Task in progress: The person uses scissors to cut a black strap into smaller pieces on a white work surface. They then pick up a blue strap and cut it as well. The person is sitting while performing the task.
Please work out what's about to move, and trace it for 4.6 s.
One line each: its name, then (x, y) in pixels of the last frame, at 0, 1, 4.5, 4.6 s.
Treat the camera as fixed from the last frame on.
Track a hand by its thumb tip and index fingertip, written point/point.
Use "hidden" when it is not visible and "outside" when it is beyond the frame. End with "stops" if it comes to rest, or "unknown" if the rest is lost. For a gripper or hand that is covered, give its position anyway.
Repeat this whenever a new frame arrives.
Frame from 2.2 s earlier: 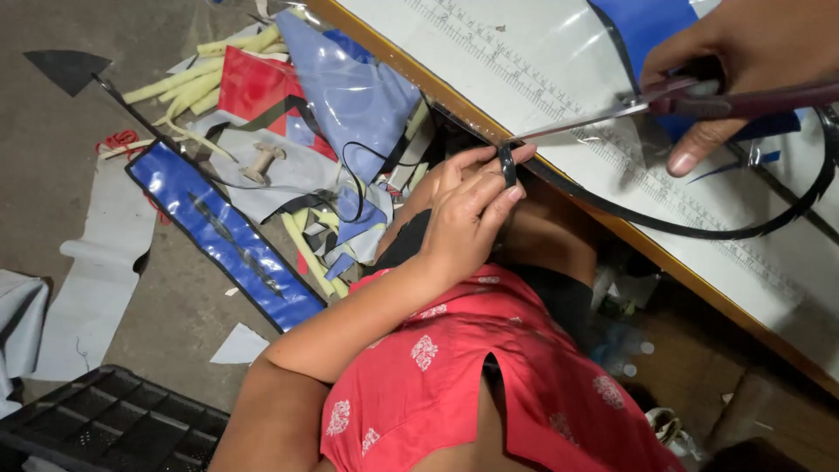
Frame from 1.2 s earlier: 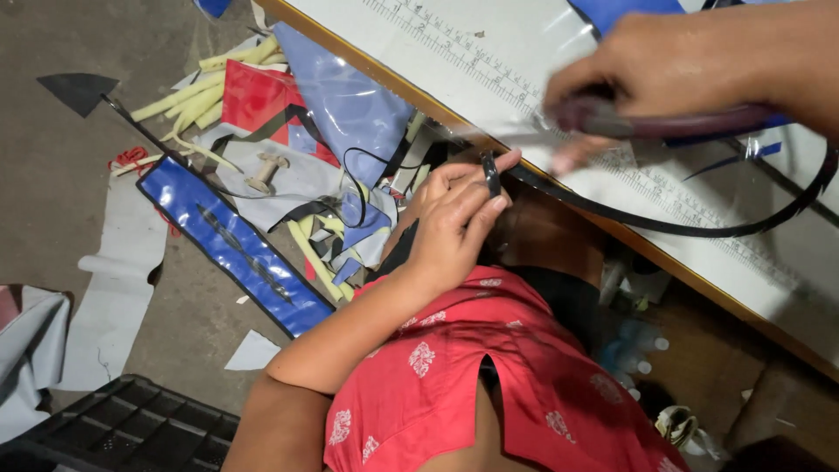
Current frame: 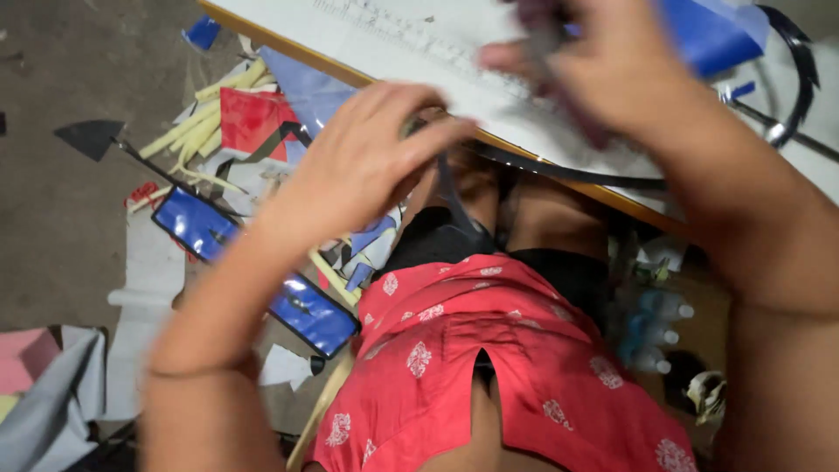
large scissors with maroon handles: (553, 59) (769, 359) (817, 395) (723, 320)
long thin black strap: (577, 174) (720, 212) (779, 194) (780, 196)
clear plastic sheet: (452, 197) (530, 237) (584, 208) (584, 208)
left hand: (442, 145)/(470, 117) (633, 235)/(636, 226) (783, 210)/(759, 218) (783, 213)/(757, 221)
right hand: (485, 61)/(531, 34) (745, 372)/(719, 337) (787, 375)/(762, 375) (645, 290)/(649, 284)

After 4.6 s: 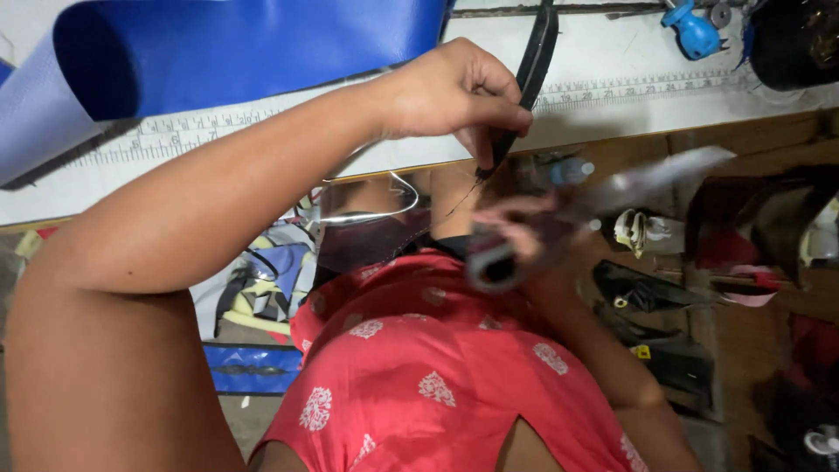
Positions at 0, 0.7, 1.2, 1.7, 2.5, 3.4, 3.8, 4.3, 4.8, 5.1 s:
large scissors with maroon handles: (570, 212) (512, 202) (538, 264) (550, 272) (551, 272) (540, 265) (553, 267) (560, 267) (545, 255) (555, 236)
long thin black strap: (522, 105) (504, 137) (522, 138) (530, 152) (533, 149) (542, 156) (546, 150) stops
clear plastic sheet: (371, 212) (373, 210) (381, 199) (385, 203) (380, 200) (382, 194) stops
left hand: (532, 121)/(520, 137) (478, 195)/(467, 181) (500, 175)/(479, 174) (512, 173)/(496, 172) (516, 170)/(497, 169) (531, 168)/(514, 168) (539, 162)/(527, 161) stops
right hand: (498, 223)/(500, 213) (449, 209)/(492, 197) (495, 290)/(498, 237) (536, 298)/(523, 271) (543, 294)/(523, 272) (523, 279)/(524, 274) (536, 288)/(528, 272) (545, 285)/(536, 272) (526, 278)/(527, 255) (520, 260)/(528, 235)

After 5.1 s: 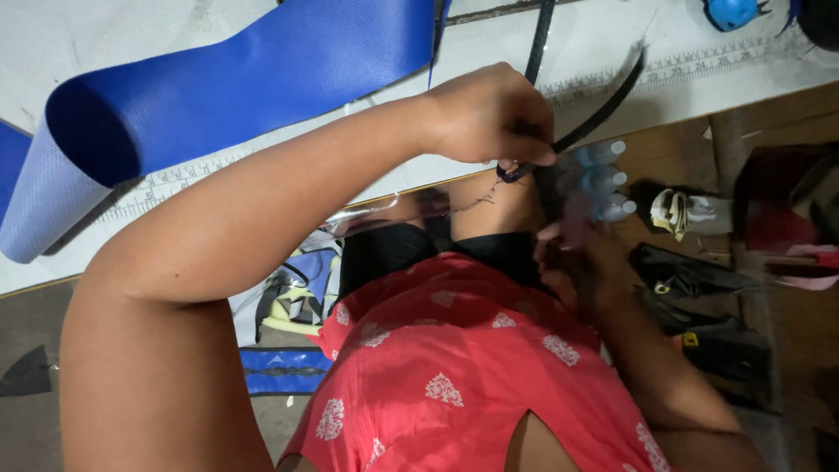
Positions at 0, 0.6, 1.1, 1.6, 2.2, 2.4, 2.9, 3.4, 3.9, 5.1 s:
large scissors with maroon handles: (574, 236) (533, 194) (557, 265) (582, 265) (579, 259) (572, 256) (586, 251) (577, 244) (569, 243) (595, 229)
long thin black strap: (560, 146) (545, 150) (559, 143) (555, 141) (558, 153) (561, 150) (542, 147) (537, 149) (562, 140) (550, 122)
clear plastic sheet: (387, 206) (386, 211) (396, 206) (395, 197) (391, 197) (389, 197) (397, 191) (395, 190) (393, 188) (398, 169)
left hand: (552, 158)/(537, 157) (522, 176)/(511, 164) (529, 170)/(515, 159) (543, 160)/(528, 156) (542, 169)/(525, 162) (549, 162)/(536, 156) (577, 134)/(565, 119) (572, 156)/(548, 142) (532, 141)/(530, 142) (578, 111)/(551, 117)
right hand: (538, 264)/(545, 237) (476, 203)/(514, 183) (541, 291)/(535, 258) (563, 290)/(553, 264) (561, 277)/(557, 259) (550, 273)/(556, 263) (568, 265)/(559, 254) (554, 254)/(559, 251) (543, 255)/(560, 255) (579, 241)/(567, 239)

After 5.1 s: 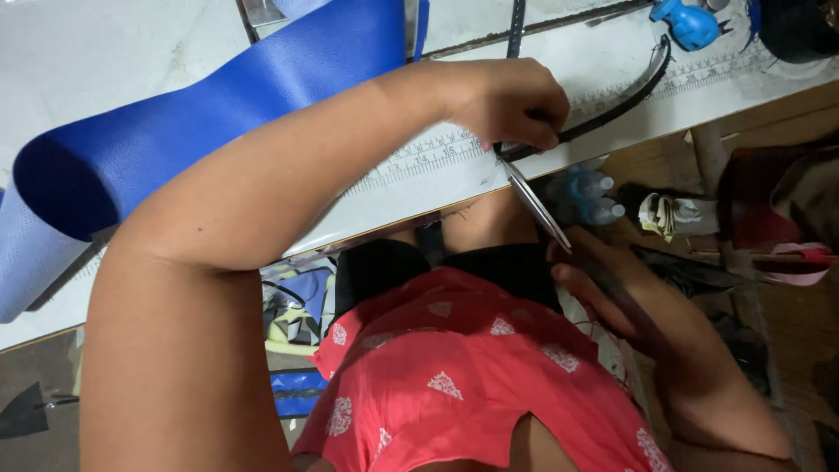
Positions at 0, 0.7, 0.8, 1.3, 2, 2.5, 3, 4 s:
large scissors with maroon handles: (574, 254) (563, 246) (563, 245) (579, 242) (585, 234) (581, 233) (585, 233) (592, 214)
long thin black strap: (524, 152) (527, 132) (528, 144) (550, 123) (553, 125) (553, 125) (554, 128) (579, 86)
left hand: (550, 141)/(526, 147) (581, 111)/(554, 106) (545, 139)/(534, 124) (533, 138)/(528, 131) (541, 137)/(534, 133) (540, 137)/(534, 131) (540, 141)/(534, 134) (574, 97)/(557, 95)
right hand: (560, 267)/(549, 264) (540, 256)/(548, 255) (542, 257)/(549, 256) (565, 256)/(557, 241) (570, 247)/(565, 249) (563, 250)/(570, 252) (566, 249)/(575, 253) (577, 229)/(586, 241)

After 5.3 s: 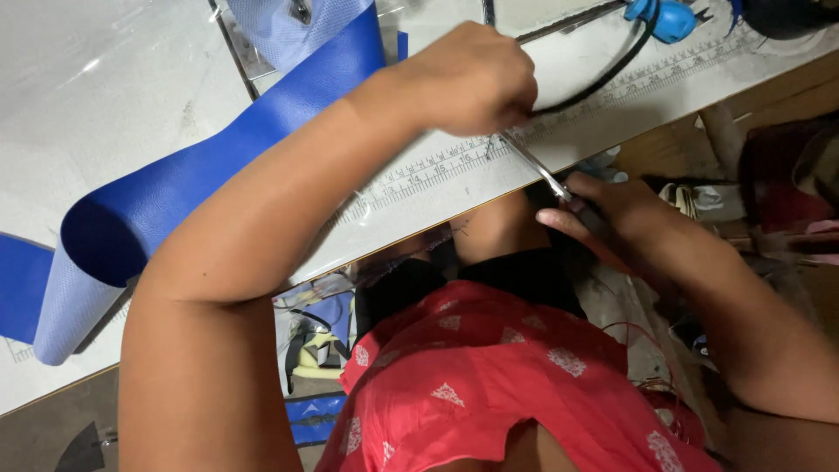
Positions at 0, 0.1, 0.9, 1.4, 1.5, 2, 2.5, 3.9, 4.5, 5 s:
large scissors with maroon handles: (572, 202) (571, 204) (592, 179) (588, 167) (586, 165) (589, 167) (588, 168) (595, 167) (585, 160) (579, 157)
long thin black strap: (540, 111) (553, 66) (518, 87) (514, 97) (515, 96) (517, 108) (530, 45) (505, 90) (517, 80) (493, 101)
left hand: (518, 102)/(511, 103) (524, 74)/(520, 81) (535, 77)/(520, 88) (537, 81)/(521, 90) (537, 82)/(525, 88) (492, 117)/(504, 90) (523, 62)/(523, 58) (523, 84)/(516, 79) (533, 73)/(525, 70) (483, 88)/(494, 72)
right hand: (548, 222)/(575, 216) (548, 224)/(581, 220) (571, 200)/(573, 189) (565, 196)/(587, 192) (561, 192)/(590, 187) (556, 190)/(578, 173) (559, 192)/(583, 180) (565, 194)/(597, 192) (548, 179)/(570, 156) (548, 180)/(575, 169)

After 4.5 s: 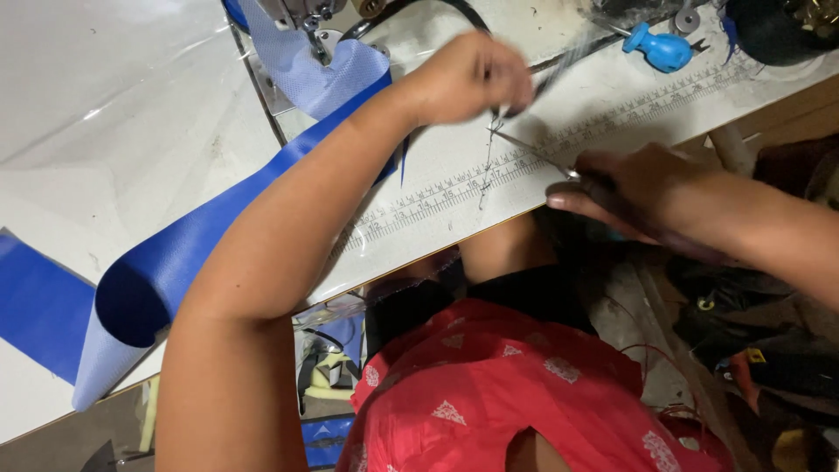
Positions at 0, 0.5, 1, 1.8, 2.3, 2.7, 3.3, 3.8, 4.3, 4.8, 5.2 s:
large scissors with maroon handles: (586, 181) (580, 179) (580, 180) (603, 155) (596, 141) (614, 140) (606, 140) (600, 134) (592, 136) (558, 234) (483, 185)
long thin black strap: (518, 108) (496, 127) (522, 98) (511, 76) (509, 80) (509, 80) (507, 82) (507, 81) (506, 79) (506, 78) (491, 82)
clear plastic sheet: (383, 233) (379, 232) (378, 232) (382, 233) (382, 236) (382, 236) (382, 237) (380, 238) (378, 237) (370, 243) (367, 252)
left hand: (533, 102)/(526, 99) (486, 115)/(497, 101) (513, 103)/(507, 105) (517, 59)/(503, 69) (521, 59)/(505, 68) (522, 59)/(502, 68) (520, 59)/(501, 71) (521, 60)/(500, 71) (520, 58)/(504, 66) (497, 93)/(486, 89) (477, 111)/(467, 96)
right hand: (550, 200)/(572, 178) (550, 201)/(577, 190) (548, 201)/(583, 195) (580, 161)/(597, 175) (558, 156)/(595, 169) (593, 165)/(598, 134) (578, 141)/(605, 163) (571, 141)/(592, 160) (555, 157)/(588, 166) (569, 244)/(544, 218) (482, 167)/(471, 174)

